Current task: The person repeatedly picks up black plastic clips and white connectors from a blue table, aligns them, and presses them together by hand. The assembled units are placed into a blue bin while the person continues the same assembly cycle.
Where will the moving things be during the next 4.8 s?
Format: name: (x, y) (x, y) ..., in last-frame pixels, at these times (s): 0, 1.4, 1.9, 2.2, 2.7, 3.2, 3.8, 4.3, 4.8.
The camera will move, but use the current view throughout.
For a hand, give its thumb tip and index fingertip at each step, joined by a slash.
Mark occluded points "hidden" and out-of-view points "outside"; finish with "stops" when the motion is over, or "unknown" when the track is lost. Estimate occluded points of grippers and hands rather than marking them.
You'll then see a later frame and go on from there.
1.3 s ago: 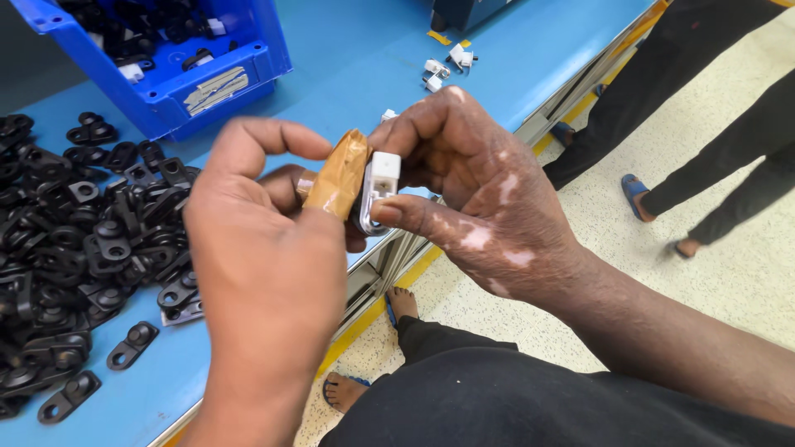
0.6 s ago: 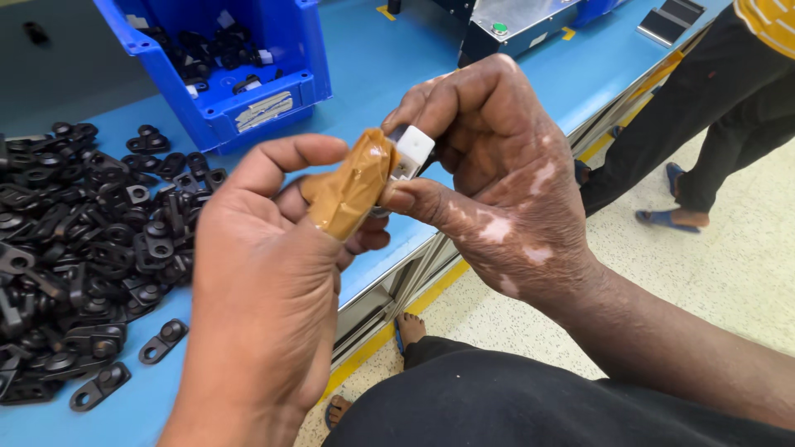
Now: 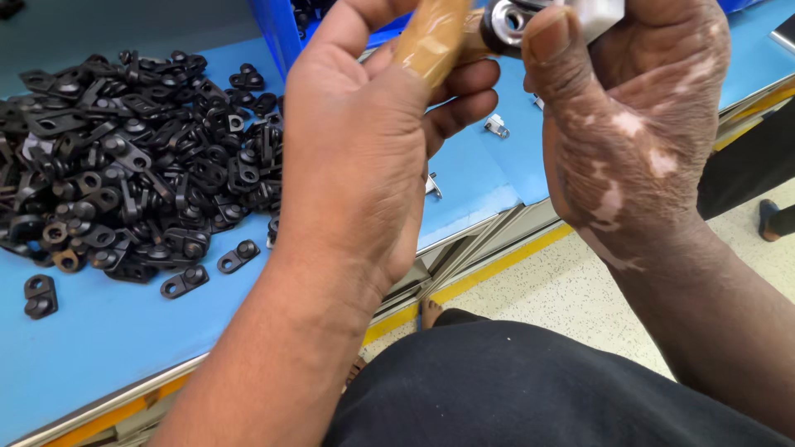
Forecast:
white connector with metal tab: (591, 15) outside outside outside outside hidden hidden hidden hidden
black plastic clip: (499, 27) outside outside outside hidden hidden hidden hidden hidden
white connector with metal tab: (431, 185) (431, 185) (431, 185) (431, 185) (431, 185) (430, 83) (438, 24) outside outside
black plastic clip: hidden hidden hidden hidden hidden (400, 35) outside outside outside
left hand: (449, 39)/(431, 6) outside outside outside (393, 120)/(386, 102) (384, 30)/(386, 17) outside outside outside
right hand: (547, 33)/(554, 42) outside outside outside (431, 34)/(429, 12) (458, 31)/(446, 22) outside outside outside

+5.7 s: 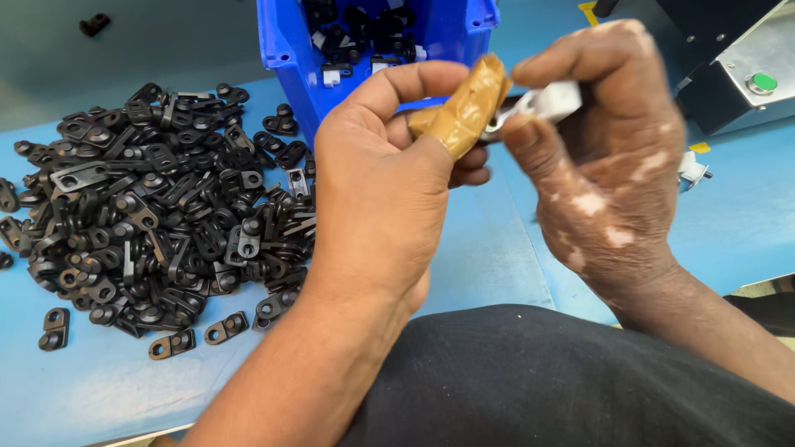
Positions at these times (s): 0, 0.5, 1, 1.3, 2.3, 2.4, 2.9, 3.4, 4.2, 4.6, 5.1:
white connector with metal tab: (549, 103) (523, 104) (484, 138) (483, 153) (425, 111) (353, 20) hidden hidden hidden hidden hidden
black plastic clip: (497, 122) (474, 98) (455, 160) (486, 116) (415, 89) hidden hidden hidden hidden hidden hidden
white connector with metal tab: hidden hidden hidden hidden (550, 211) (550, 211) (550, 211) (540, 216) (530, 222) (539, 236) (501, 227)
black plastic clip: hidden hidden hidden hidden hidden hidden hidden (349, 218) (383, 219) (384, 239) (400, 221)
white connector with metal tab: (691, 169) (691, 169) (691, 169) (691, 169) (691, 169) (673, 171) (590, 179) (512, 197) (451, 234) stops
white connector with metal tab: hidden hidden hidden hidden hidden hidden (590, 178) (506, 196) (421, 233) stops
white connector with metal tab: hidden hidden hidden hidden hidden hidden (590, 178) (518, 197) (441, 204) stops
left hand: (475, 97)/(463, 87) (433, 99)/(423, 68) (465, 96)/(447, 59) (464, 102)/(458, 84) (354, 192)/(366, 178) (339, 190)/(349, 173) (365, 207)/(372, 191) (344, 230)/(354, 204) (364, 205)/(372, 192) (383, 215)/(392, 190) (384, 214)/(396, 186)
right hand: (509, 127)/(539, 90) (482, 121)/(500, 94) (461, 155)/(493, 106) (454, 197)/(513, 116) (462, 172)/(470, 90) (508, 122)/(529, 39) (558, 183)/(580, 156) (480, 199)/(499, 189) (520, 235)/(525, 222) (532, 243)/(533, 232) (496, 240)/(497, 228)

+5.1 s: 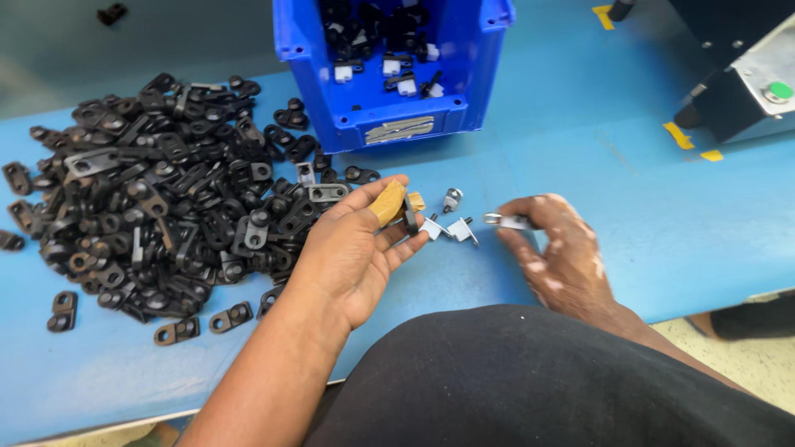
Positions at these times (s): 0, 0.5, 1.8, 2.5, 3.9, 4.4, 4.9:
white connector with metal tab: (511, 222) (515, 226) (540, 168) (518, 175) (557, 126) (562, 114) (566, 122)
black plastic clip: (409, 215) (425, 220) (476, 193) (470, 183) (515, 175) (509, 148) (517, 162)
left hand: (393, 207)/(406, 179) (407, 216)/(419, 190) (452, 175)/(475, 173) (445, 179)/(475, 194) (491, 174)/(512, 126) (484, 138)/(484, 96) (510, 144)/(495, 114)
right hand: (503, 238)/(505, 226) (506, 244)/(510, 229) (493, 207)/(490, 156) (521, 201)/(518, 169) (533, 166)/(569, 110) (528, 157)/(579, 100) (530, 143)/(595, 88)

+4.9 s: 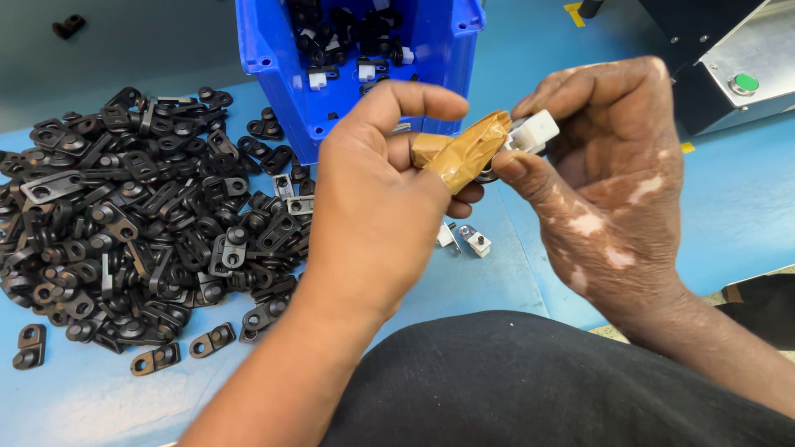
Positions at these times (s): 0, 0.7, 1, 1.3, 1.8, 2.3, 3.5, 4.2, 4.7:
white connector with metal tab: (532, 133) (565, 134) (562, 111) (509, 137) (513, 154) (531, 166) (430, 181) hidden hidden
black plastic clip: (491, 168) (515, 126) (501, 106) (480, 139) (478, 160) (512, 130) (418, 164) hidden hidden
white connector with metal tab: (446, 236) (446, 236) (446, 236) (446, 236) (446, 236) (446, 236) (446, 236) (440, 213) (448, 149)
black plastic clip: hidden hidden hidden hidden hidden hidden hidden (361, 191) (409, 183)
left hand: (483, 150)/(466, 119) (482, 114)/(457, 80) (459, 136)/(449, 98) (474, 102)/(462, 74) (458, 106)/(439, 76) (470, 109)/(466, 81) (360, 261)/(351, 260) (338, 197)/(337, 189) (376, 161)/(408, 169)
right hand: (501, 150)/(562, 91) (503, 145)/(539, 109) (508, 124)/(532, 90) (479, 156)/(497, 106) (501, 203)/(523, 115) (486, 222)/(552, 118) (459, 243)/(468, 171) (443, 226)/(447, 207) (448, 162)/(438, 132)

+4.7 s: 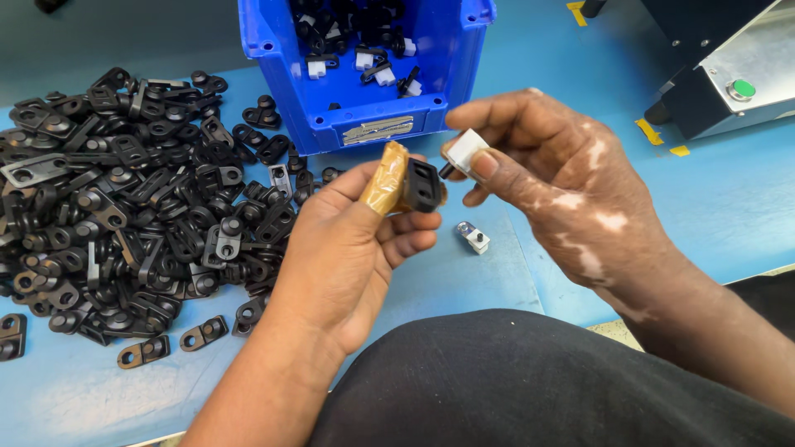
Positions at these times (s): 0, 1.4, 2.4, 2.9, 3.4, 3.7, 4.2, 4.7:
white connector with metal tab: (466, 151) (474, 125) (527, 136) (550, 139) (529, 153) (510, 168) (523, 163) (547, 136)
black plastic clip: (422, 185) (481, 182) (484, 190) (512, 190) (497, 196) (481, 186) (492, 177) (508, 163)
left hand: (390, 161)/(421, 170) (451, 159)/(440, 115) (475, 148)/(468, 112) (502, 134)/(512, 111) (492, 146)/(481, 126) (456, 165)/(441, 136) (476, 137)/(474, 116) (480, 132)/(476, 126)
right hand: (468, 167)/(456, 134) (474, 140)/(470, 112) (490, 177)/(562, 91) (520, 182)/(601, 112) (507, 188)/(565, 130) (496, 204)/(552, 148) (497, 199)/(563, 143) (520, 176)/(604, 98)

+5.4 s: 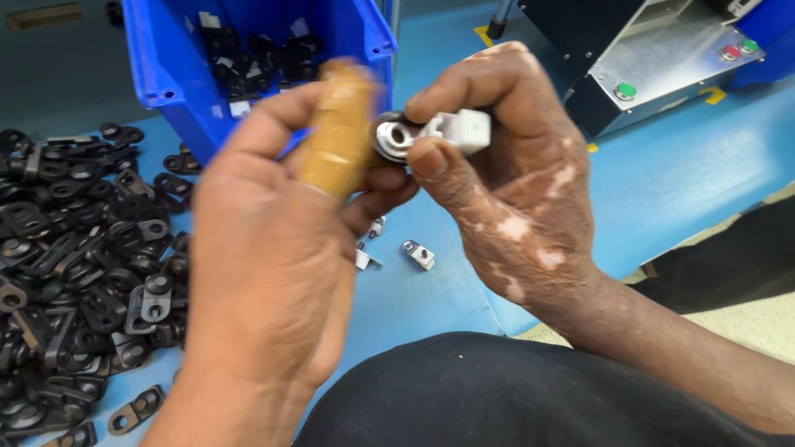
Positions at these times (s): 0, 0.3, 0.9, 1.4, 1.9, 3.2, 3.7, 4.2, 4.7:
white connector with metal tab: (457, 130) (458, 119) (379, 155) (395, 186) (330, 104) hidden hidden hidden hidden
black plastic clip: (394, 137) (395, 127) (345, 175) (375, 162) (316, 99) hidden hidden hidden hidden
white connector with metal tab: (420, 255) (420, 255) (420, 255) (420, 255) (420, 255) (401, 199) (402, 193) (392, 154) (410, 126)
black plastic clip: hidden hidden hidden hidden hidden (375, 230) (388, 220) (369, 173) (387, 206)
left hand: (348, 112)/(352, 97) (353, 124)/(338, 100) (344, 73)/(312, 23) (322, 127)/(324, 115) (260, 280)/(251, 258) (339, 213)/(372, 211) (353, 203)/(383, 195) (342, 194)/(333, 144) (364, 181)/(344, 146)
right hand: (412, 159)/(425, 129) (412, 138)/(426, 103) (366, 189)/(405, 115) (372, 254)/(420, 150) (400, 107)/(425, 48) (414, 220)/(413, 188) (409, 213)/(389, 177) (391, 196)/(401, 116) (383, 183)/(431, 94)

